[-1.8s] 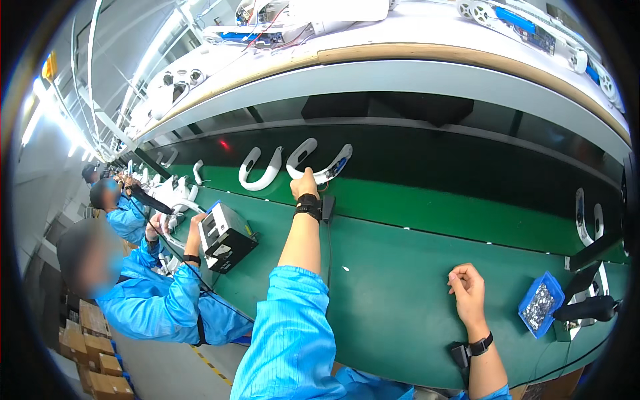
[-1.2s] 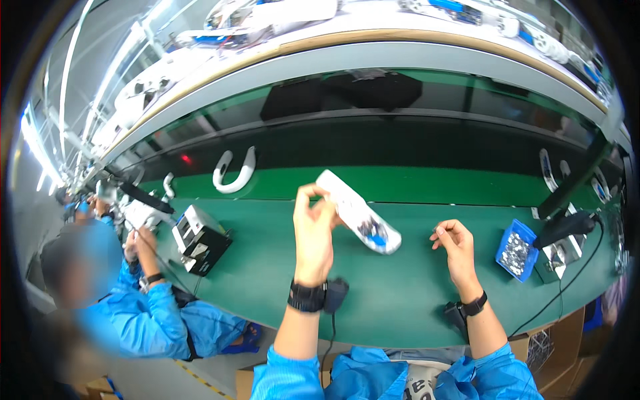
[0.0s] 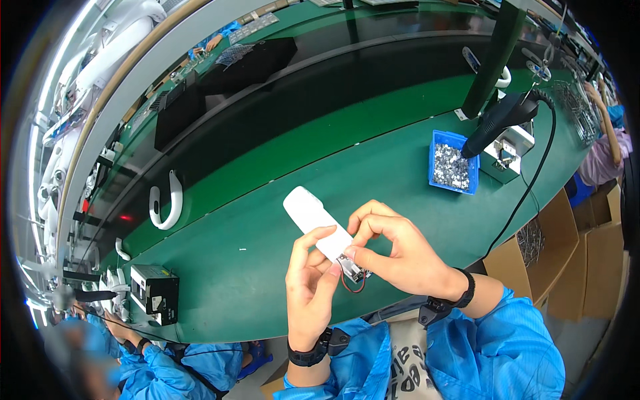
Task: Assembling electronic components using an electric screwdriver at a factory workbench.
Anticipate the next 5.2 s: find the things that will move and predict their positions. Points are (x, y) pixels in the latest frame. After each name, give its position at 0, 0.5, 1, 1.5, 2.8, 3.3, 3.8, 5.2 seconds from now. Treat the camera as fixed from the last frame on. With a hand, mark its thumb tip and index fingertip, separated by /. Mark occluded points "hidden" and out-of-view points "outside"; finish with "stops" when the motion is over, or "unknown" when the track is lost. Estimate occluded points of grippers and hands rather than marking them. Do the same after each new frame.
white U-shaped neckband device: (322, 230) (320, 232) (333, 236) (376, 206) (388, 188) (388, 188) (368, 191) (380, 205)
black electric screwdriver: (500, 120) (500, 120) (500, 120) (500, 120) (537, 130) (555, 156) (490, 151) (549, 143)
left hand: (341, 265)/(327, 228) (338, 255)/(324, 232) (342, 257)/(329, 236) (372, 230)/(369, 208) (379, 213)/(375, 193) (387, 211)/(388, 190) (378, 216)/(379, 195) (395, 240)/(364, 195)
right hand: (352, 253)/(358, 252) (343, 253)/(347, 232) (370, 293)/(359, 259) (565, 149)/(567, 126) (564, 135)/(524, 121) (617, 196)/(504, 129) (585, 177)/(393, 160) (580, 155)/(540, 133)

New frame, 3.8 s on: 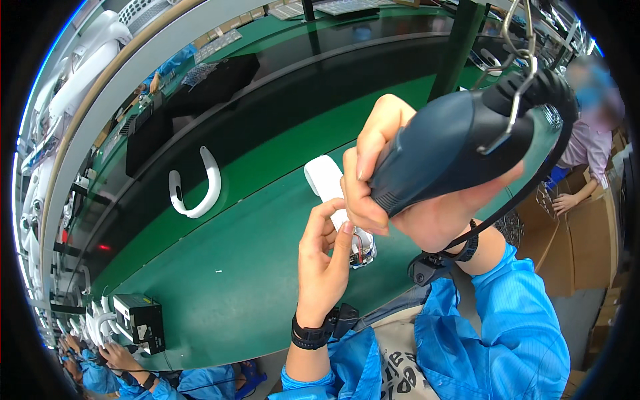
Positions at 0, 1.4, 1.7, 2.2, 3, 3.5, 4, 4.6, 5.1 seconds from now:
white U-shaped neckband device: (335, 200) (337, 215) (336, 217) (324, 227) (323, 221) (317, 223) (315, 225) (302, 232) (256, 252)
black electric screwdriver: (445, 150) (515, 132) (509, 130) (514, 136) (529, 165) (468, 183) (505, 220) (480, 196) (353, 244)
left hand: (349, 223)/(347, 203) (368, 244)/(333, 204) (368, 250)/(332, 211) (360, 256)/(326, 220) (362, 261)/(352, 231) (364, 269)/(364, 265) (361, 268)/(363, 267) (346, 275)/(348, 264) (297, 290)/(286, 281)
right hand: (546, 161)/(354, 169) (547, 139)/(505, 124) (537, 135)/(491, 123) (545, 144)/(499, 124) (578, 169)/(522, 146) (544, 157)/(451, 160) (592, 230)/(476, 201) (559, 208)/(451, 180) (390, 255)/(336, 238)

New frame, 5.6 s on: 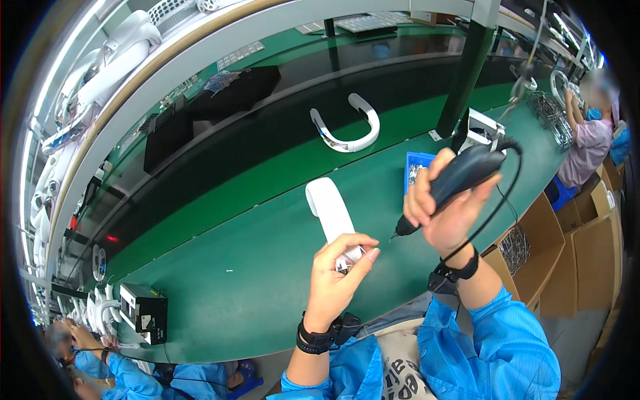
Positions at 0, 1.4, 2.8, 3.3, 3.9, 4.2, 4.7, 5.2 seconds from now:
white U-shaped neckband device: (334, 217) (333, 218) (304, 236) (301, 234) (294, 231) (288, 232) (284, 231) (274, 237)
black electric screwdriver: (455, 181) (463, 183) (424, 197) (394, 224) (371, 242) (363, 238) (351, 233) (223, 235)
left hand: (372, 254)/(372, 244) (376, 266)/(375, 260) (334, 273)/(293, 223) (323, 273)/(288, 222) (318, 267)/(284, 220) (312, 265)/(279, 220) (309, 267)/(272, 224) (281, 278)/(263, 239)
right hand: (506, 178)/(433, 176) (527, 168)/(439, 176) (486, 197)/(368, 195) (436, 251)/(323, 220) (377, 278)/(301, 228) (360, 257)/(291, 231) (343, 254)/(288, 224) (222, 261)/(203, 228)

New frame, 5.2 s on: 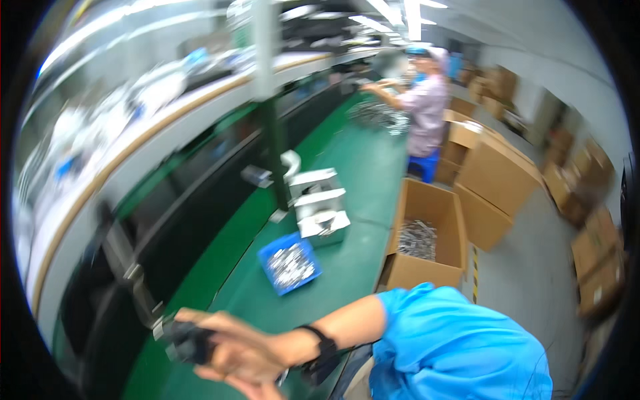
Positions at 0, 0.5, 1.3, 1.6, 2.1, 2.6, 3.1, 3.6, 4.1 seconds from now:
black electric screwdriver: (195, 342) (275, 248) (302, 184) stops
left hand: (274, 365)/(230, 341) (231, 370)/(207, 336) (253, 337)/(218, 321) (264, 327)/(219, 315) (262, 326)/(219, 316) (253, 334)/(223, 315) (249, 335)/(221, 312) (255, 334)/(230, 311) (254, 335)/(229, 313)
right hand: (214, 359)/(171, 342) (300, 231)/(262, 248) (272, 351)/(269, 342) (281, 341)/(278, 349) (286, 346)/(288, 342) (279, 351)/(275, 343) (276, 343)/(275, 336) (296, 335)/(282, 330) (290, 343)/(278, 338)

